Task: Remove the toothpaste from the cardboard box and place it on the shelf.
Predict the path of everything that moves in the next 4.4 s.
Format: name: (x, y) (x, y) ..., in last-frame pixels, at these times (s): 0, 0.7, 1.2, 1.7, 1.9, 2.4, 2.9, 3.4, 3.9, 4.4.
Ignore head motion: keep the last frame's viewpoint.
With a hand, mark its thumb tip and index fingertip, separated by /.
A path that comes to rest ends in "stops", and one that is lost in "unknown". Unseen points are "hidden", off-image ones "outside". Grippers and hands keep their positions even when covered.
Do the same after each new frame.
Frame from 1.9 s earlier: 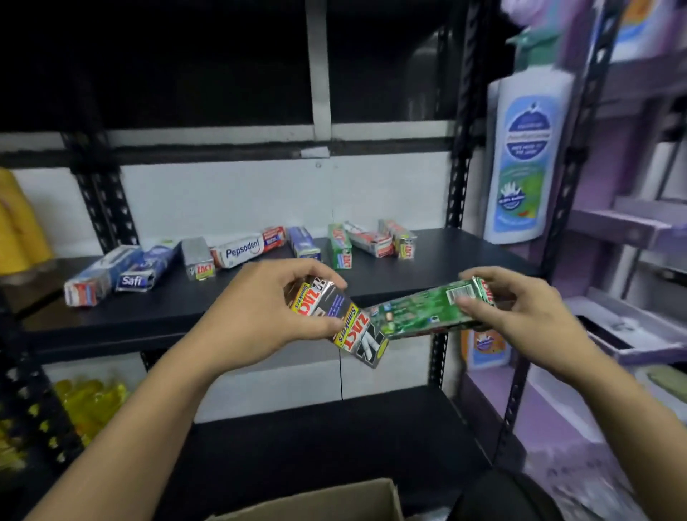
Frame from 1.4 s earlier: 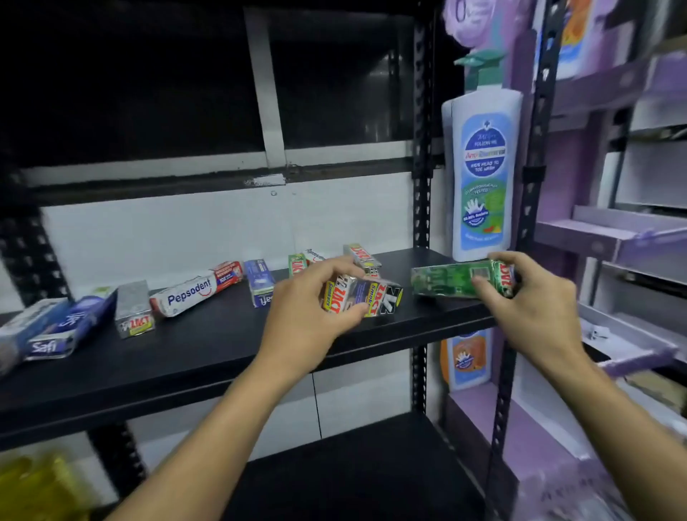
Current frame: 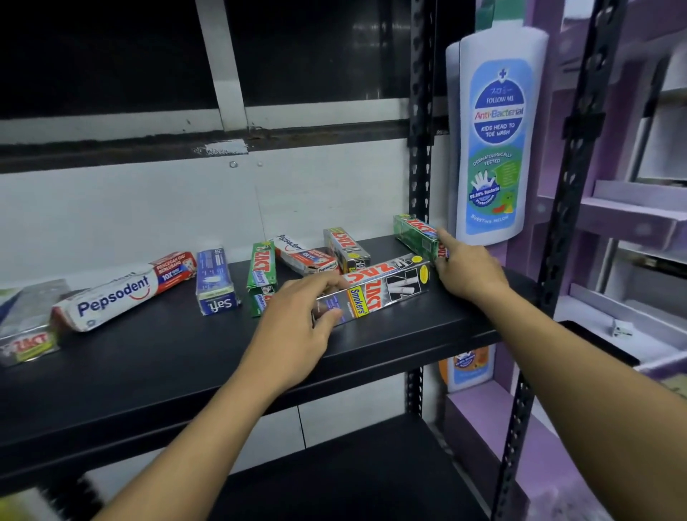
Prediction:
black Zact Smokers toothpaste box: (372, 290) (381, 278) stops
left hand: (340, 310)/(349, 281) (323, 383)/(318, 334) outside outside outside outside outside outside outside outside
right hand: (441, 257)/(440, 224) (421, 359)/(423, 308) outside outside outside outside outside outside outside outside

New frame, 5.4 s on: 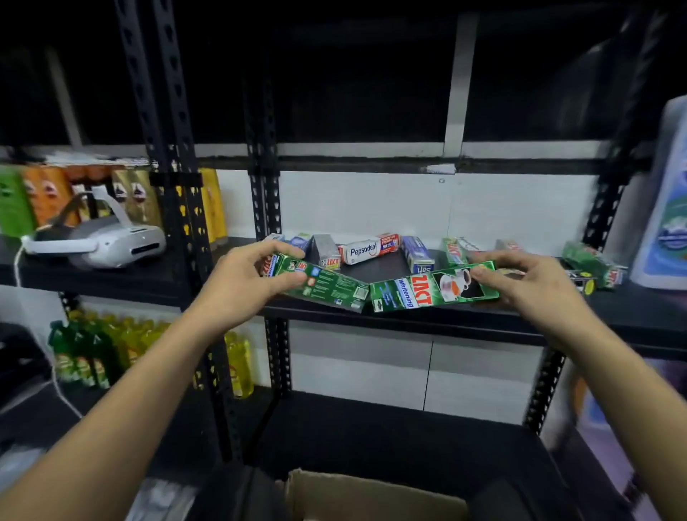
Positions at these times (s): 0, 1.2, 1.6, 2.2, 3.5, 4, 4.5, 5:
green Zact Whitening toothpaste box: (319, 284) (369, 274) (367, 273) (370, 273) (363, 270) stops
green Zact Whitening toothpaste box: (435, 288) (375, 218) (349, 224) (335, 236) stops
left hand: (307, 275)/(303, 257) (336, 253)/(336, 246) (335, 254)/(333, 248) (336, 254)/(333, 249) (331, 256)/(327, 253) (368, 342)/(363, 323) (357, 513)/(350, 487) outside
right hand: (472, 272)/(470, 262) (389, 207)/(389, 201) (368, 213)/(364, 206) (368, 235)/(367, 235) (392, 275)/(387, 257) (389, 345)/(388, 319) (398, 520)/(400, 498) outside

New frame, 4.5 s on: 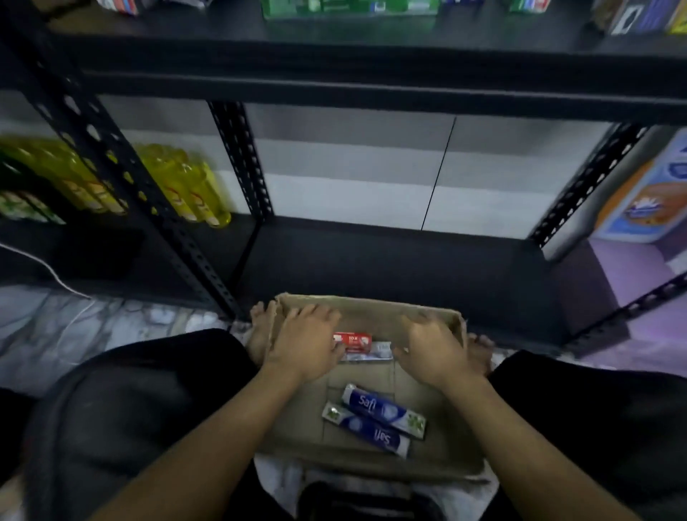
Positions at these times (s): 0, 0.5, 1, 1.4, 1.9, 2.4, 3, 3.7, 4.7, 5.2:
blue and white Safi toothpaste box: (383, 410) (383, 410) (378, 406) (377, 409) (379, 409) (378, 404) (422, 318) outside outside outside
blue and white Safi toothpaste box: (366, 430) (366, 430) (369, 430) (368, 430) (372, 430) (381, 432) (372, 353) outside outside outside
left hand: (347, 339)/(339, 314) (343, 416)/(337, 402) (343, 417)/(333, 400) (344, 420)/(334, 405) (347, 419)/(336, 403) (364, 427)/(357, 413) (373, 349)/(368, 322) outside outside outside
right hand: (393, 344)/(395, 322) (394, 422)/(395, 407) (403, 425)/(406, 404) (401, 431)/(408, 411) (398, 428)/(408, 414) (393, 407)/(394, 393) (451, 325)/(445, 305) unknown

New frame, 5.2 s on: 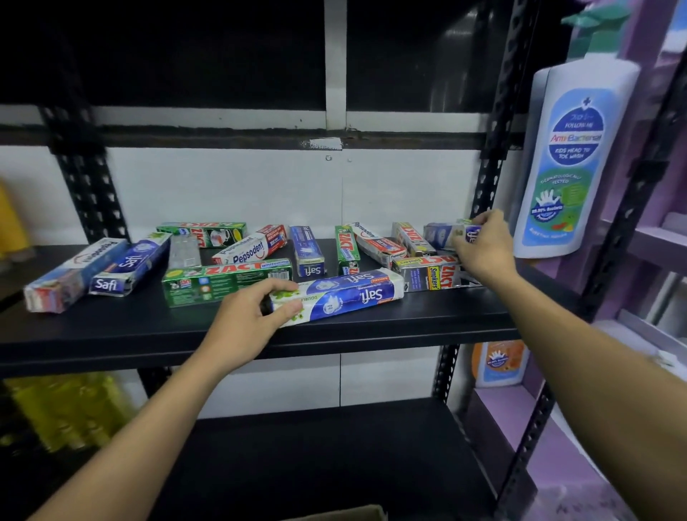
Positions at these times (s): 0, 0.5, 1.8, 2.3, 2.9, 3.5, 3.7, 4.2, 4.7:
blue and white Safi toothpaste box: (451, 234) (435, 235) hidden hidden hidden hidden hidden hidden hidden
left hand: (299, 302)/(298, 289) (299, 305)/(299, 287) outside outside outside outside outside outside outside
right hand: (459, 233)/(476, 222) (434, 244)/(437, 252) outside outside outside outside outside outside outside

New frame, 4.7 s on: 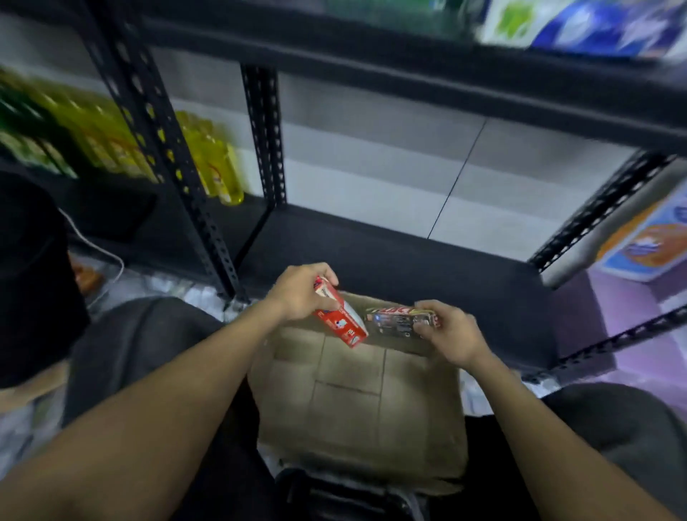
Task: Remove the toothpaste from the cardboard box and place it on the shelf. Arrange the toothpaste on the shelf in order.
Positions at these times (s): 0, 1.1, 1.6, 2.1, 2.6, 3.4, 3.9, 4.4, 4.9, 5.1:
red Pepsodent toothpaste box: (339, 313) outside outside outside outside outside stops
silver and black Zact toothpaste box: (401, 320) outside outside outside outside outside outside hidden hidden hidden
left hand: (337, 309)/(333, 290) outside outside outside outside outside outside outside outside outside
right hand: (417, 328)/(415, 309) outside outside outside outside outside (571, 24)/outside outside outside outside

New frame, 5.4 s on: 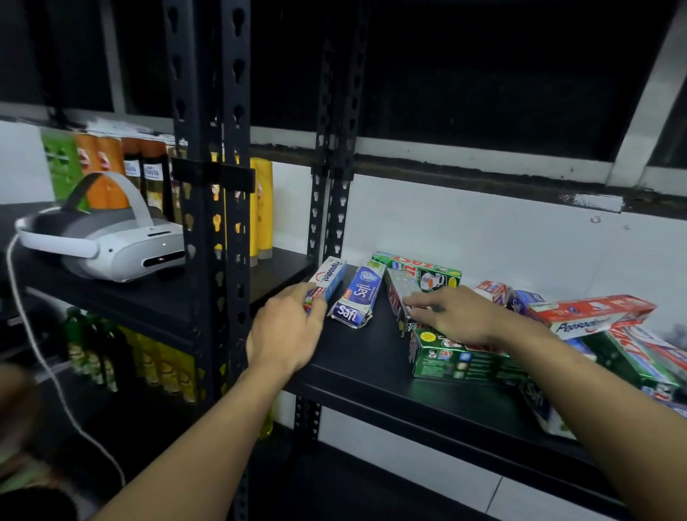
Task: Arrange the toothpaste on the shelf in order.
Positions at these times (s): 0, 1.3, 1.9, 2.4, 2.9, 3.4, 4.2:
green Zact Whitening toothpaste box: (418, 274) (418, 274) (418, 274) (418, 274) (418, 274) (414, 272) (380, 265)
light blue Pepsodent toothpaste box: (325, 281) (323, 281) (324, 283) (333, 315) (323, 320) (322, 323) (326, 326)
blue and white Safi toothpaste box: (360, 293) (369, 313) (381, 330) stops
silver Zact toothpaste box: (404, 298) (411, 296) (423, 306) stops
left hand: (318, 292)/(314, 283) (315, 290)/(311, 282) (320, 292)/(313, 280) (329, 311)/(322, 313) (321, 301)/(320, 284) (320, 288)/(326, 280) (322, 282)/(328, 283)
right hand: (411, 308)/(403, 297) (366, 334)/(351, 319) (392, 331)/(381, 323) (420, 318)/(409, 308) (434, 310)/(423, 302) (442, 273)/(438, 262) (400, 260)/(407, 261)

